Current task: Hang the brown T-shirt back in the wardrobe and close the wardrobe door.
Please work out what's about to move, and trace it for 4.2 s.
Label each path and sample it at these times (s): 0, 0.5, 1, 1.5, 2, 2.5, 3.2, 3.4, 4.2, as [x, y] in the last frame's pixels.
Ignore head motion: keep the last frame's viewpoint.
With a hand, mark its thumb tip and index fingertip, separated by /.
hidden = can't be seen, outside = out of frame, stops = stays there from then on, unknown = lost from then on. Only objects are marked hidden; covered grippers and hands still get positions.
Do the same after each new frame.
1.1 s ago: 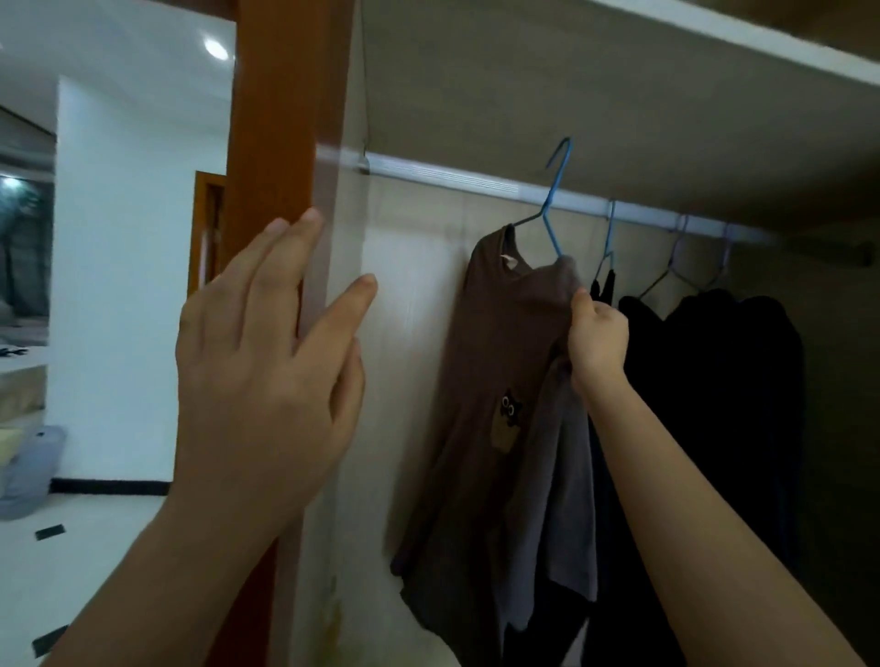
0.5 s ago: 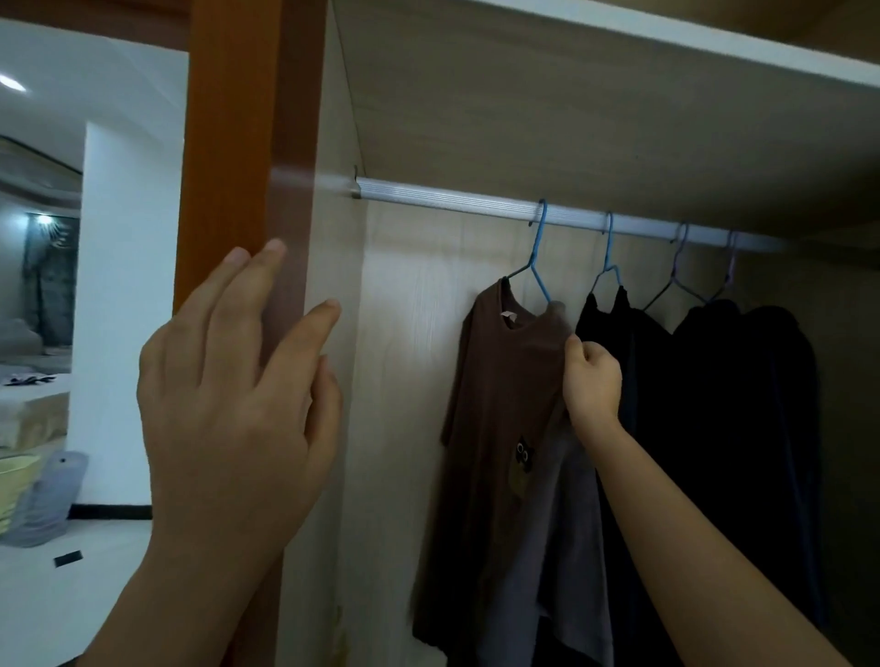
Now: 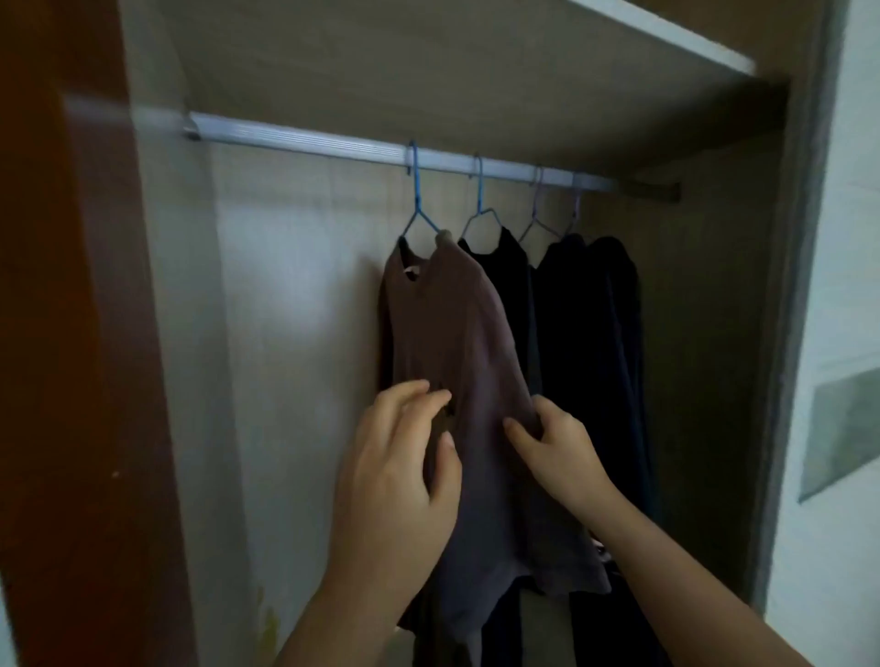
brown T-shirt on blue hanger: [474, 419] [453, 405] [453, 405] [453, 405] [453, 405] [453, 405] [453, 405] hidden hidden
white sliding wardrobe door: [836, 413] [836, 413] [836, 413] [802, 431] [778, 463] [679, 559] outside outside outside
left hand: [446, 429]/[449, 387] [561, 548]/[549, 499] [601, 581]/[609, 559] [581, 578]/[594, 558] [556, 609]/[567, 587] outside outside outside outside
right hand: [506, 415]/[506, 421] [701, 614]/[713, 629] [788, 528]/[819, 512] [750, 478]/[794, 473] [724, 500]/[769, 494] [622, 553]/[676, 544] outside/[455, 647] outside/[387, 666] outside

